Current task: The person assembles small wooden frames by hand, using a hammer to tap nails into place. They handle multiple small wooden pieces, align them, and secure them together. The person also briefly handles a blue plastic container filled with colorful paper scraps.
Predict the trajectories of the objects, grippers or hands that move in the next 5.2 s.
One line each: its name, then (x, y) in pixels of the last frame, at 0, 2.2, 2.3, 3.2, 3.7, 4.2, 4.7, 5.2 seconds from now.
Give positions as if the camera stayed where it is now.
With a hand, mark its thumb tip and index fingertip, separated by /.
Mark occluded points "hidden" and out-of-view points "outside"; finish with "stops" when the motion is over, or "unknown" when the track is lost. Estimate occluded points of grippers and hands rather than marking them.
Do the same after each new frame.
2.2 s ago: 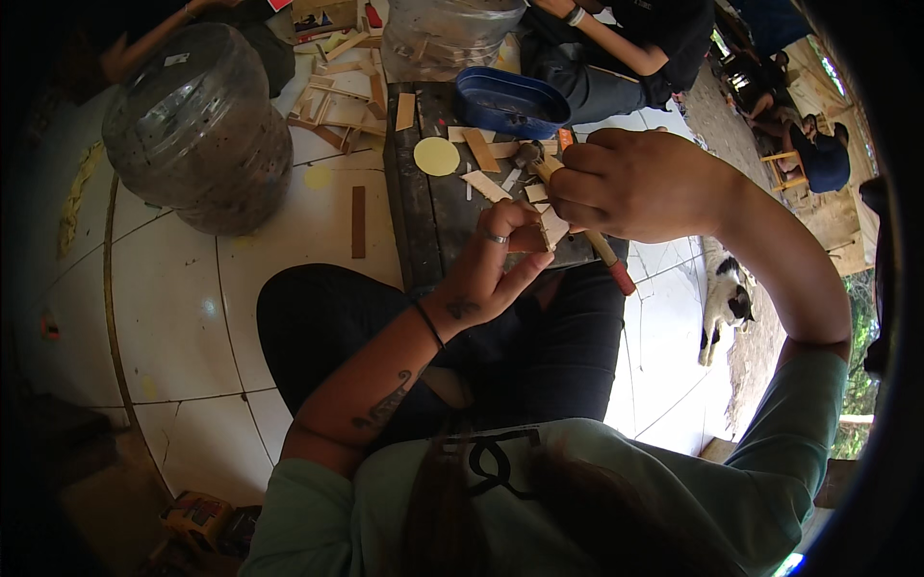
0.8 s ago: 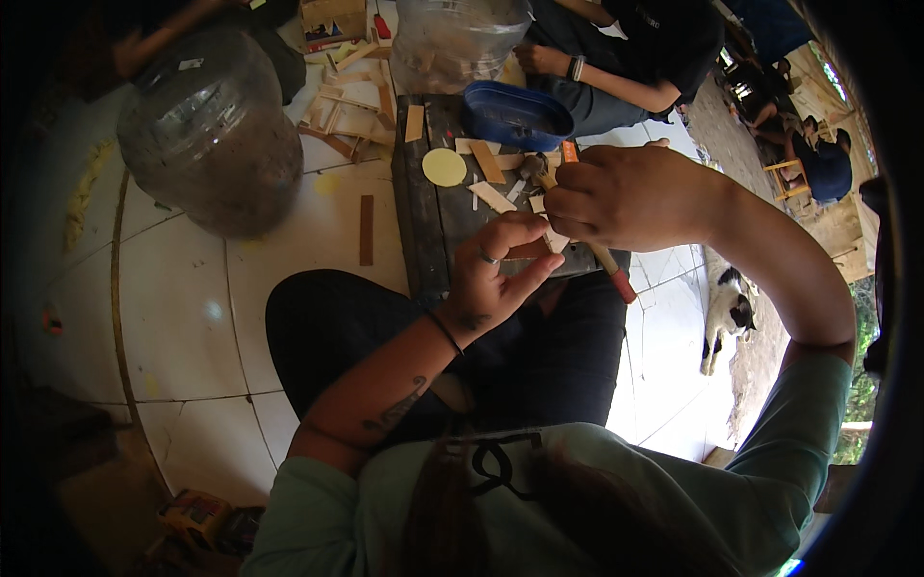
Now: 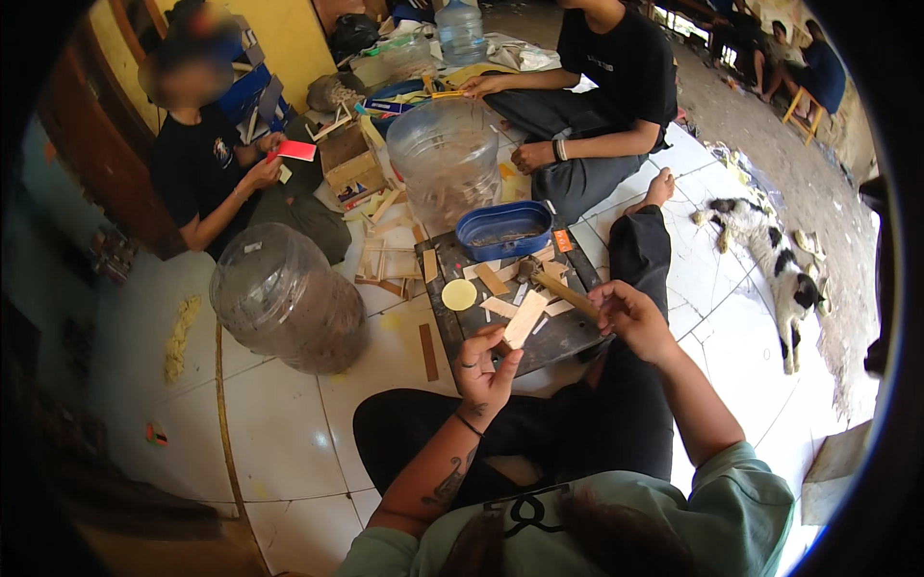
short pale wooden slat: (524, 319) (512, 321) (512, 321) (501, 304) (514, 309) (533, 318) (520, 310) (526, 321)
left hand: (516, 352)/(496, 335) (503, 356)/(484, 338) (503, 357)/(484, 338) (492, 338)/(473, 319) (503, 343)/(484, 323) (522, 352)/(502, 334) (514, 347)/(490, 330) (529, 347)/(504, 325)
right hand: (610, 317)/(591, 299) (582, 346)/(572, 332) (582, 344)/(572, 333) (581, 401)/(575, 391) (542, 347)/(539, 333) (540, 355)/(540, 332) (590, 310)/(571, 279) (523, 263)/(505, 253)

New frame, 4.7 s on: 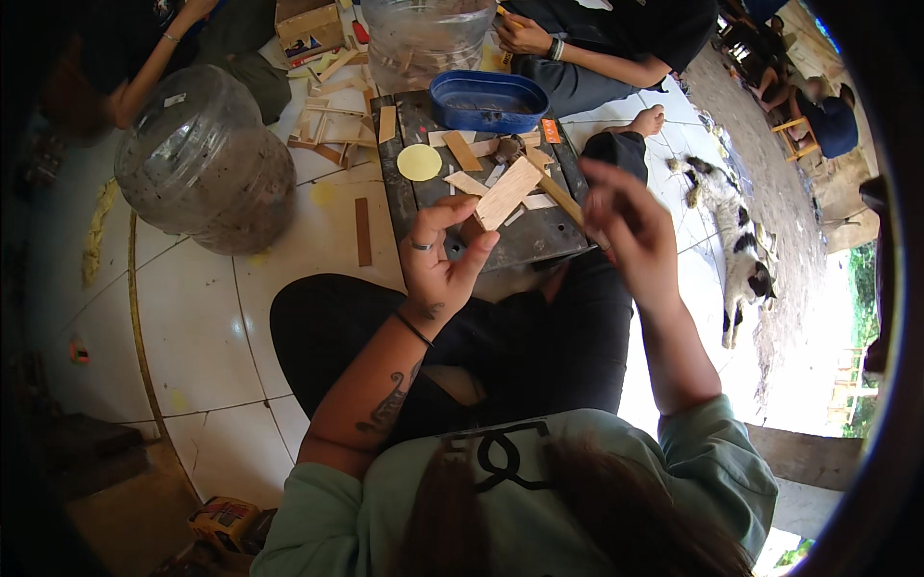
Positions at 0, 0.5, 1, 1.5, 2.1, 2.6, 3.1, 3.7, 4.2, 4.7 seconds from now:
short pale wooden slat: (508, 193) (516, 208) (521, 203) (522, 204) (520, 206) (536, 202) (533, 197) (529, 194) stops
long wooden strip: (471, 229) (480, 232) (487, 229) (488, 228) (488, 228) (495, 232) (493, 235) (487, 233) stops
left hand: (490, 238)/(465, 210) (513, 241)/(487, 206) (522, 243)/(493, 188) (525, 241)/(497, 182) (523, 239)/(503, 190) (527, 241)/(519, 200) (520, 247)/(510, 204) (517, 245)/(506, 199) stops
right hand: (594, 215)/(577, 171) (526, 136)/(507, 118) (521, 137)/(491, 112) (527, 135)/(501, 114) (526, 133)/(502, 112) (557, 129)/(549, 105) (548, 225)/(545, 214) (539, 225)/(545, 221) (538, 223)/(535, 219) (534, 219)/(540, 216)

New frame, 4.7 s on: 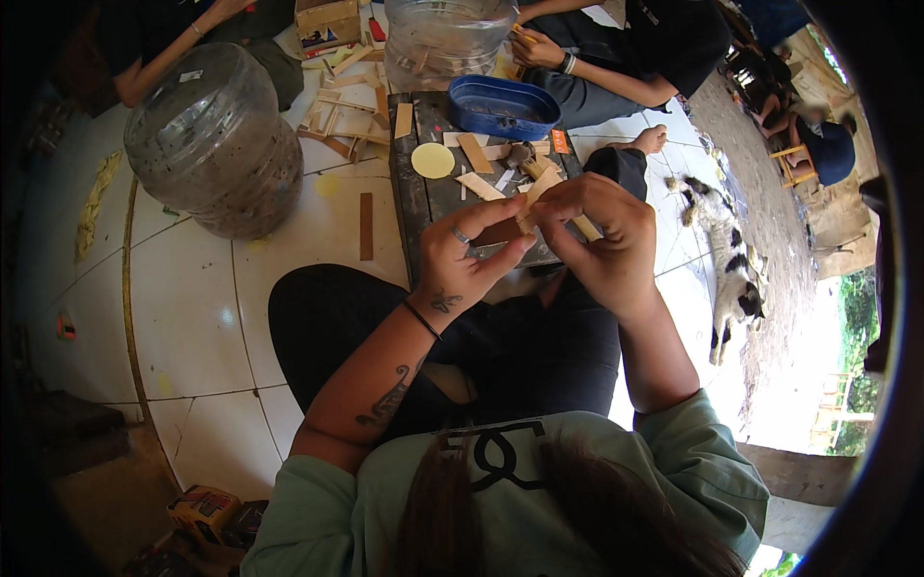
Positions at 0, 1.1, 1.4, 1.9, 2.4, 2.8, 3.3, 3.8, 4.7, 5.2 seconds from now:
hammer with wooden handle and red grip: (582, 224) (582, 224) (582, 224) (582, 224) (582, 224) (582, 224) hidden hidden (578, 207) (648, 236)
short pale wooden slat: (540, 192) (537, 184) (538, 183) (530, 187) (519, 177) (532, 187) (531, 195) (531, 194) (540, 183) (538, 184)
long wooden strip: (498, 231) (495, 226) (495, 227) (493, 222) (476, 215) (490, 223) stops
left hand: (525, 242)/(516, 201) (524, 230)/(513, 190) (524, 228)/(514, 190) (519, 222)/(510, 184) (510, 213)/(499, 175) (519, 223)/(508, 183) (528, 226)/(517, 182) stops
right hand: (547, 221)/(554, 217) (542, 213)/(551, 210) (542, 212)/(548, 207) (535, 208)/(539, 202) (575, 204)/(584, 174) (572, 213)/(587, 168) (522, 170)/(530, 176) (520, 164)/(533, 166) (587, 233)/(590, 204) (664, 311)/(660, 252)

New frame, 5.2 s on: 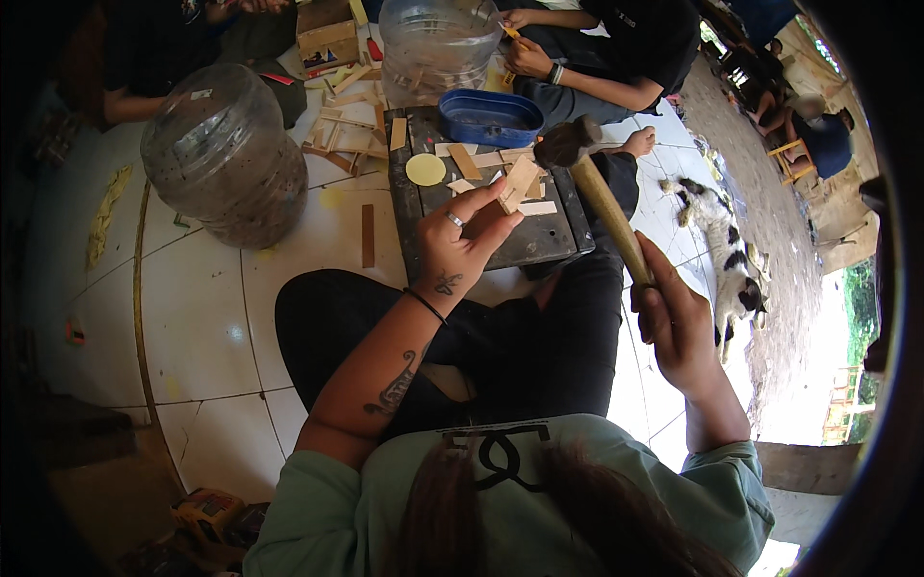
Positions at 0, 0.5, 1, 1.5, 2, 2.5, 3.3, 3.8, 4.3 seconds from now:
hammer with wooden handle and red grip: (612, 216) (605, 211) (609, 220) (562, 252) (568, 234) (598, 212) (562, 232) (542, 218) (530, 173)
short pale wooden slat: (518, 183) (516, 181) (506, 174) (504, 185) (498, 189) (502, 175) (492, 191) (448, 153) (505, 210)
long wooden strip: (482, 219) (479, 219) (474, 214) (478, 217) (476, 215) (474, 214) (469, 217) (453, 235) (470, 271)
left hand: (511, 217)/(499, 181) (509, 216)/(496, 180) (496, 210)/(485, 173) (497, 209)/(487, 175) (507, 212)/(489, 176) (504, 209)/(486, 173) (498, 213)/(479, 178) (396, 170)/(432, 152) (477, 216)/(502, 209)
right hand: (645, 294)/(635, 236) (642, 295)/(634, 232) (635, 285)/(622, 237) (598, 307)/(583, 262) (623, 298)/(612, 240) (627, 291)/(617, 230) (611, 294)/(597, 239) (561, 254)/(561, 222) (518, 231)/(530, 209)

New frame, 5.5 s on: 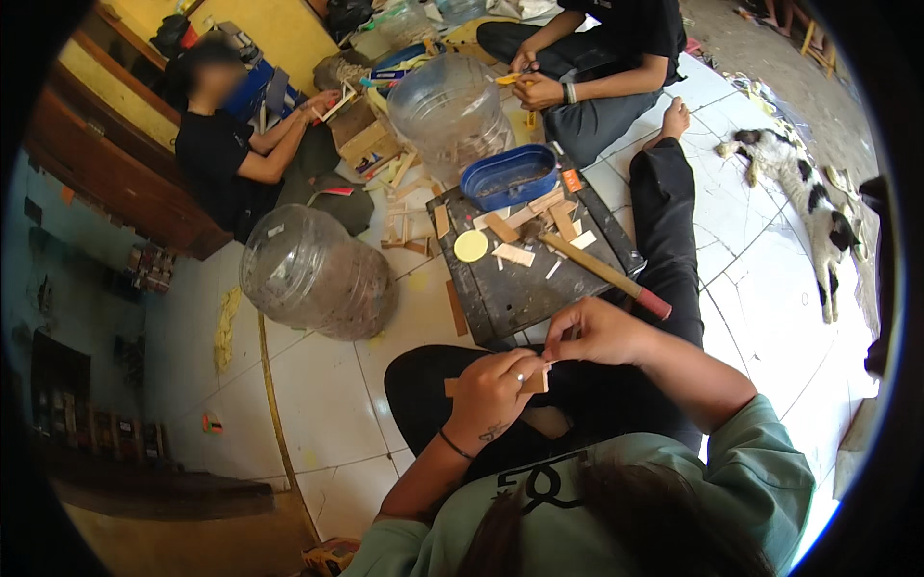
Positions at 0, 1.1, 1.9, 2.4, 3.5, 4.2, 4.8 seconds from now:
hammer with wooden handle and red grip: (595, 267) (589, 260) (603, 267) (603, 267) (600, 239) stops
short pale wooden slat: (546, 376) (504, 184) (532, 260) stops
long wooden strip: (495, 384) (477, 169) hidden hidden (508, 296) (493, 294) (441, 311)
left hand: (545, 370)/(541, 363) (494, 168)/(491, 174) (528, 246)/(516, 239) (451, 277)/(474, 288) (429, 277)/(458, 260) (485, 284)/(501, 268) (488, 279)/(492, 288)
right hand: (549, 355)/(549, 357) (621, 276)/(614, 279) (559, 134)/(554, 118) (582, 231)/(580, 203) (617, 252)/(617, 230) (497, 337)/(506, 333) (505, 330)/(490, 351)

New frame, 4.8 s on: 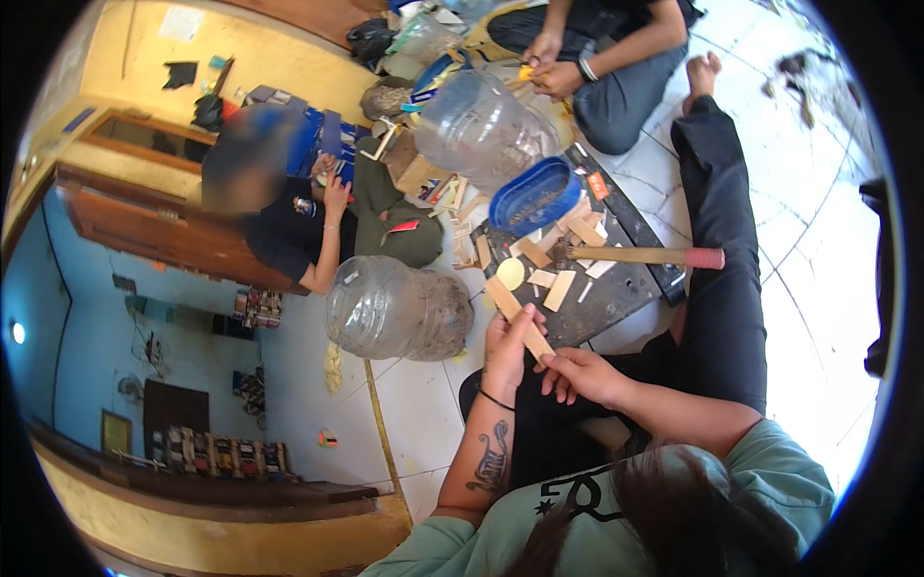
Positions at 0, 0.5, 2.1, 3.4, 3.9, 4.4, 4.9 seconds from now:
long wooden strip: (520, 320) (534, 312) (618, 314) stops
left hand: (525, 307)/(533, 314) (521, 320)/(527, 293) (490, 437)/(506, 427) (542, 465)/(560, 463) (537, 471)/(557, 470) stops
right hand: (545, 356)/(536, 374) (542, 406)/(547, 397) (723, 172)/(750, 151) (721, 167)/(748, 145) unknown

